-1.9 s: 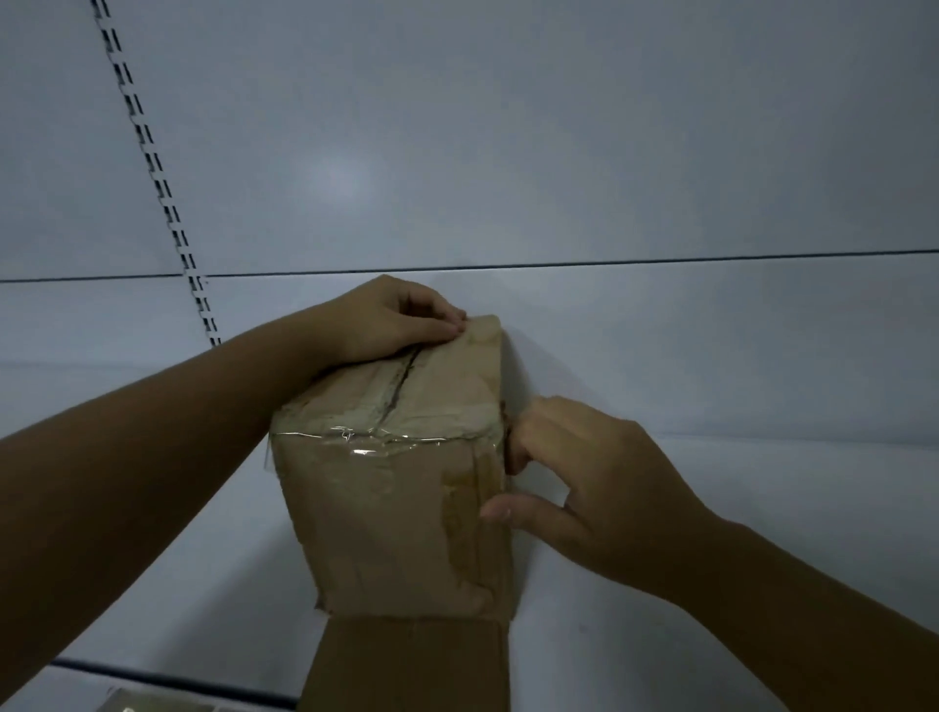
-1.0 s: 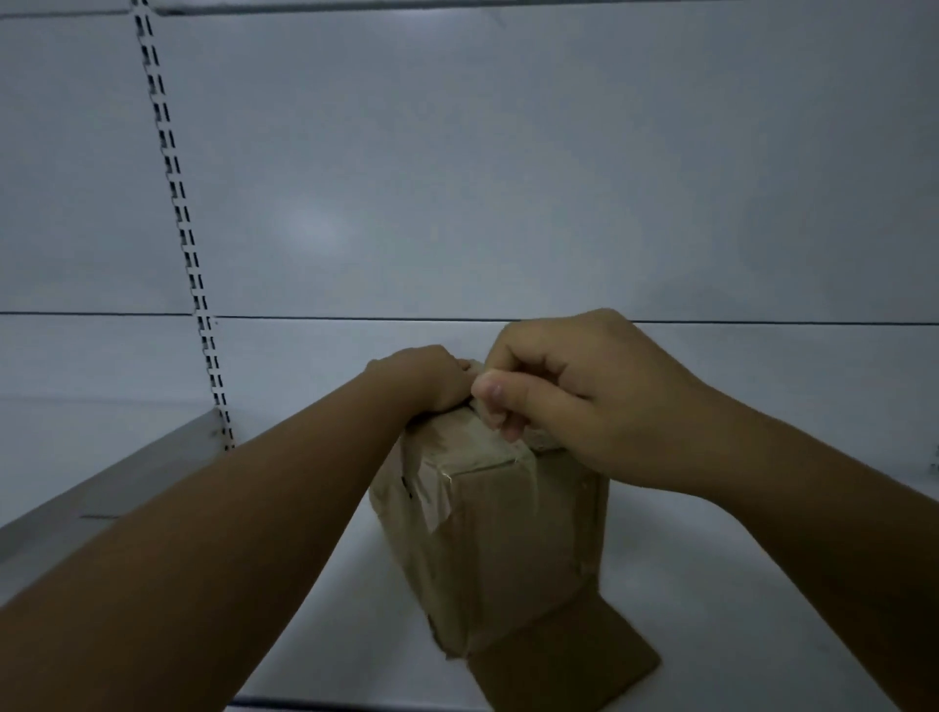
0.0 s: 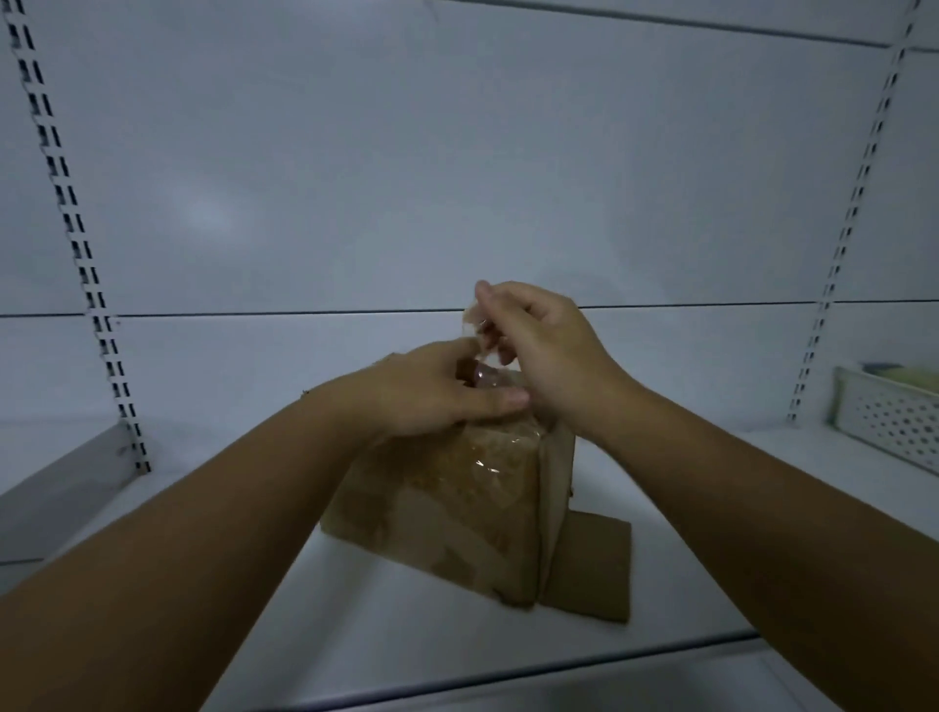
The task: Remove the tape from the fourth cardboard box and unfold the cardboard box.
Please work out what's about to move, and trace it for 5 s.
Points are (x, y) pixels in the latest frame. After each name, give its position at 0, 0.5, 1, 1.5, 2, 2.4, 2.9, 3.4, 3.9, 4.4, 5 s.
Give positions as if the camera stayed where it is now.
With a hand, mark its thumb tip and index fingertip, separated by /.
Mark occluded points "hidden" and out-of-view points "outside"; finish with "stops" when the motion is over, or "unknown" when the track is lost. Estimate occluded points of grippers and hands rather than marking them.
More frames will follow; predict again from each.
brown cardboard box: (452, 496) (446, 488) (477, 493) (527, 475) (530, 467) (515, 475) (497, 479) (475, 496) stops
strip of clear packing tape: (491, 389) (497, 403) (192, 300) (238, 446) (208, 456) (288, 340) (322, 308) (658, 279) outside outside hidden
left hand: (537, 390)/(526, 369) (499, 387)/(524, 370) (151, 277)/(197, 284) (186, 384)/(248, 441) (202, 381)/(229, 383) (295, 312)/(327, 298) (324, 334)/(339, 257) (628, 258)/(645, 203) outside outside outside
right hand: (473, 283)/(460, 324) (510, 398)/(492, 390) (536, 393)/(506, 383) (434, 378)/(435, 368) (470, 339)/(489, 330) (512, 404)/(525, 376) (504, 422)/(519, 351) (646, 305)/(664, 305) outside outside outside

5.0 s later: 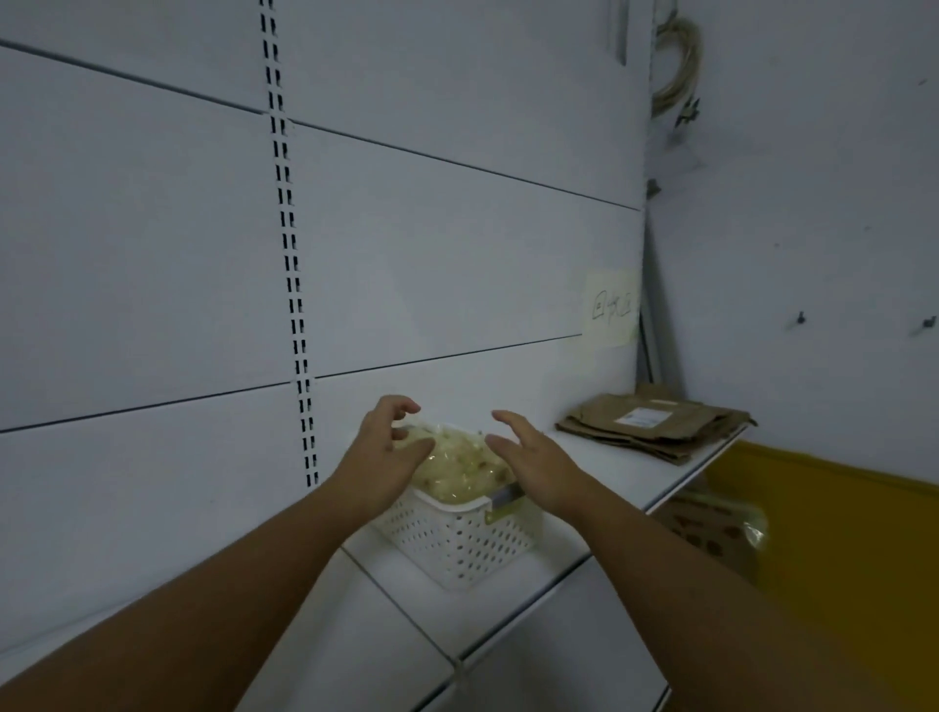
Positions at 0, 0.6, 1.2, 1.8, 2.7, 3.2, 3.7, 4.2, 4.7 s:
left hand: (430, 432)/(425, 406) outside unknown
right hand: (485, 433)/(484, 412) outside/(16, 462) unknown

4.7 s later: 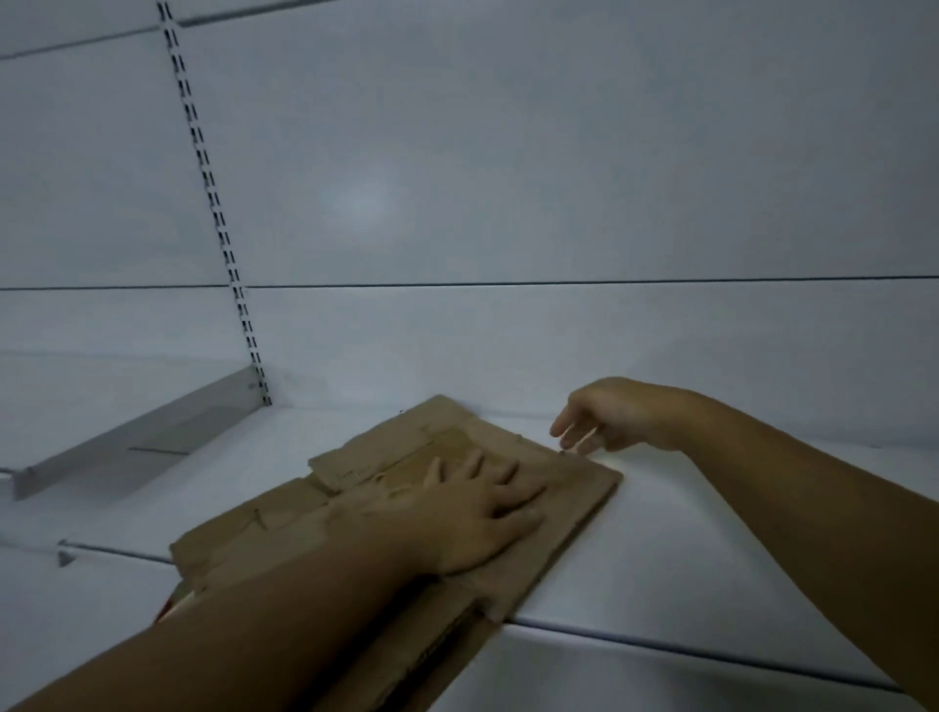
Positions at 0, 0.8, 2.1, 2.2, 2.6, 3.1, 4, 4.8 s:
brown cardboard box: (403, 536) (600, 548) hidden hidden hidden hidden outside outside
left hand: (531, 502)/(541, 470) (482, 459)/(446, 409) unknown
right hand: (558, 420)/(550, 439) (736, 476)/(767, 522) unknown

